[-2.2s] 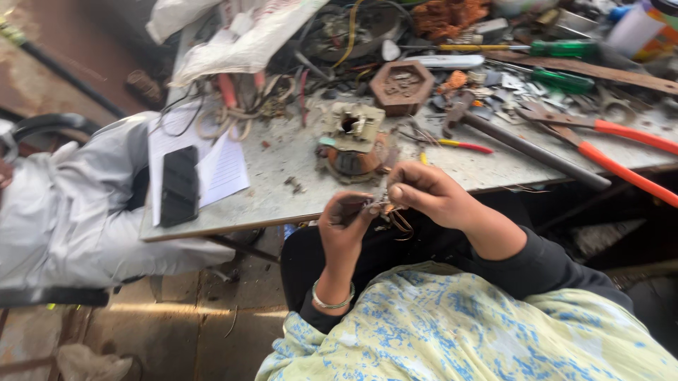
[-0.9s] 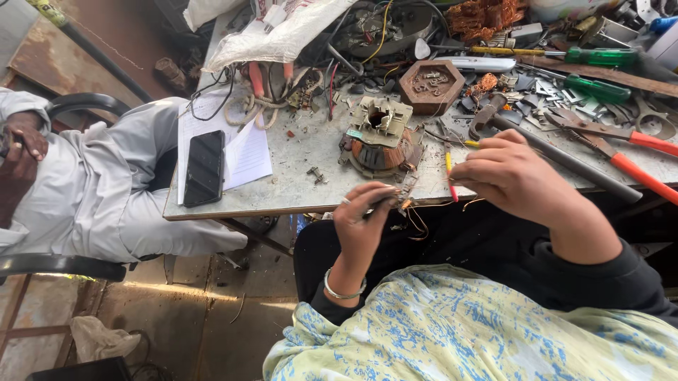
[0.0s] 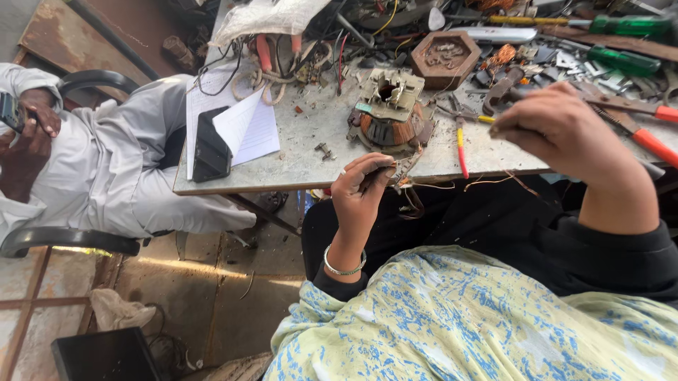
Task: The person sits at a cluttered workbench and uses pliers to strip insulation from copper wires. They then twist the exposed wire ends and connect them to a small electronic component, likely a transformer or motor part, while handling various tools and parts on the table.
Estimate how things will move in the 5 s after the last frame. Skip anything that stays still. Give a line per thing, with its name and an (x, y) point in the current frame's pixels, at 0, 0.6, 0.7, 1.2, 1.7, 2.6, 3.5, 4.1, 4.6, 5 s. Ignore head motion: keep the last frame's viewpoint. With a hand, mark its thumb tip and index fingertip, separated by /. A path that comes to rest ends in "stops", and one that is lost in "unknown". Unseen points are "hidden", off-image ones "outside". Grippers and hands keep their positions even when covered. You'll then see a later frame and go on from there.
small circuit board piece with copper coil: (394, 177) (393, 173) (394, 174) (422, 162) (436, 89) (412, 73) (401, 55) (414, 69) (413, 76) (417, 76)
thin copper wire strand: (489, 181) (499, 184) (515, 188) (424, 144) (442, 115) (472, 62) (438, 80) (451, 58) (428, 47) (431, 50)
left hand: (391, 169)/(387, 159) (391, 177)/(388, 162) (393, 178)/(391, 165) (413, 175)/(413, 156) (427, 81)/(434, 57) (401, 54)/(405, 35) (399, 45)/(399, 27) (410, 61)/(416, 40) (405, 61)/(408, 43) (409, 68)/(410, 57)
right hand: (499, 136)/(497, 128) (403, 185)/(389, 147) (402, 184)/(391, 155) (434, 147)/(431, 143) (490, 77)/(478, 76) (484, 40)/(469, 32) (451, 65)/(431, 56) (459, 61)/(457, 60) (444, 61)/(439, 35) (436, 42)/(429, 39)

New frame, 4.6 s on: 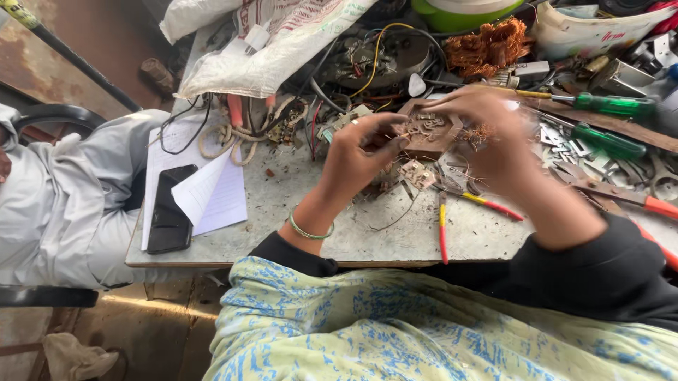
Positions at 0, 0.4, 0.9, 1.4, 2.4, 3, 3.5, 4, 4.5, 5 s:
small circuit board piece with copper coil: (411, 159) (415, 159) (395, 150) (406, 176) (381, 156) (400, 162) (409, 172) (409, 164) (407, 172) (412, 179)
thin copper wire strand: (429, 125) (432, 125) (431, 156) (417, 154) (466, 91) (407, 150) (446, 132) (419, 136) (424, 162) (429, 150)
left hand: (402, 140)/(406, 121) (406, 150)/(408, 138) (388, 133)/(388, 127) (403, 162)/(402, 149) (378, 126)/(384, 104) (395, 146)/(394, 127) (410, 158)/(415, 148) (406, 147)/(406, 131) (407, 154)/(410, 147) (411, 161)/(410, 150)
right hand: (447, 141)/(442, 115) (438, 117)/(431, 113) (480, 168)/(458, 163) (424, 169)/(414, 158) (484, 87)/(482, 79) (426, 162)/(415, 154) (464, 133)/(451, 123) (426, 152)/(415, 133) (445, 170)/(432, 161) (450, 152)/(444, 134)

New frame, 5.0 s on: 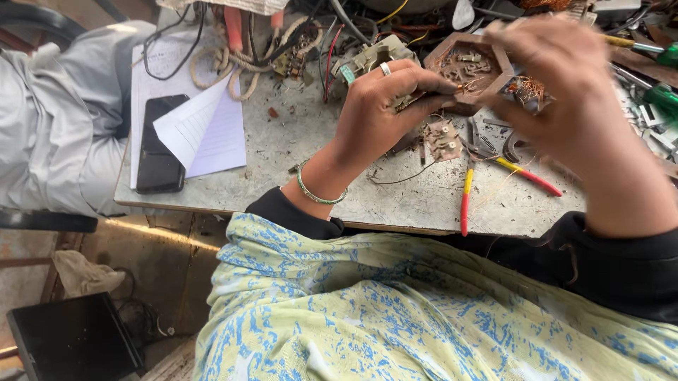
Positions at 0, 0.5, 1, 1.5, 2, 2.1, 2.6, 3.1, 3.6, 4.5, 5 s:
small circuit board piece with copper coil: (443, 125) (438, 124) (446, 128) (443, 126) (442, 127) (442, 124) (449, 123) (448, 128) (445, 121) (439, 106) (448, 108)
thin copper wire strand: (471, 85) (465, 115) (468, 89) (495, 70) (474, 102) (517, 65) (467, 92) (516, 50) (511, 54) (451, 96) (464, 71)
left hand: (445, 101)/(448, 86) (445, 100)/(447, 89) (448, 100)/(452, 84) (449, 100)/(456, 84) (452, 100)/(458, 88) (451, 99)/(457, 84) (453, 95)/(457, 79) (453, 103)/(458, 86) (450, 95)/(452, 81) (436, 71)/(433, 59) (444, 86)/(449, 73)
right hand: (499, 89)/(497, 63) (506, 127)/(485, 113) (472, 121)/(461, 86) (524, 96)/(506, 103) (506, 116)/(491, 106) (578, 31)/(564, 51) (473, 125)/(466, 114) (516, 94)/(495, 71) (548, 15)/(538, 21) (467, 108)/(445, 81) (476, 92)/(460, 53)

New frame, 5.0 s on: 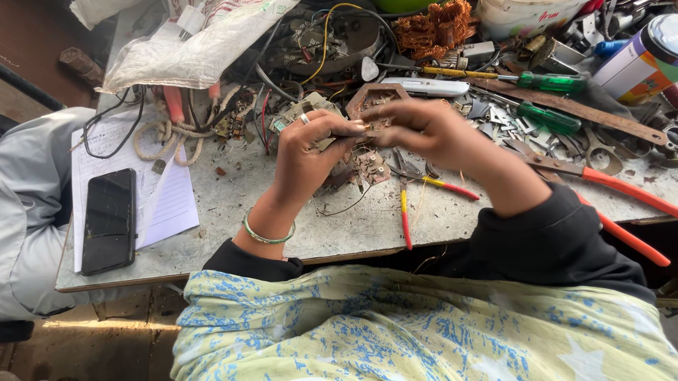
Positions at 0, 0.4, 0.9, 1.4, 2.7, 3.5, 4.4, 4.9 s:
thin copper wire strand: (370, 127) (396, 101) (366, 128) (378, 119) (389, 111) (363, 137) (368, 124) (372, 134)
right hand: (381, 140)/(365, 115) (411, 84)/(430, 56) (377, 133)/(373, 120) (390, 119)/(385, 115) (407, 106)/(404, 96) (374, 151)/(372, 138) (376, 129)/(364, 112) (388, 138)/(381, 136)

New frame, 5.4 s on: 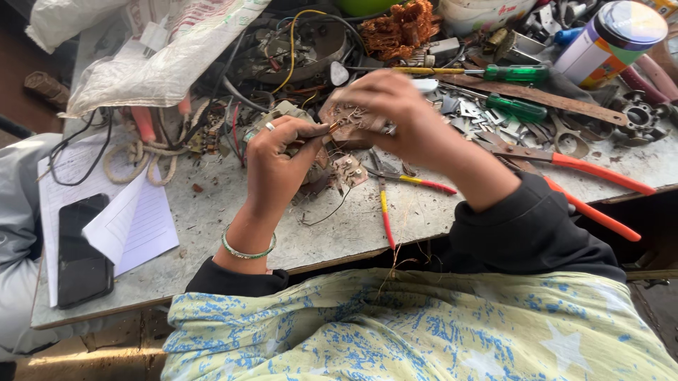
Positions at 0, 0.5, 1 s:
thin copper wire strand: (345, 116) (351, 128) (360, 148)
left hand: (325, 135)/(324, 127) (335, 147)/(333, 141) (324, 139)/(320, 134)
right hand: (354, 142)/(341, 105) (363, 122)/(360, 120) (387, 158)/(381, 154)

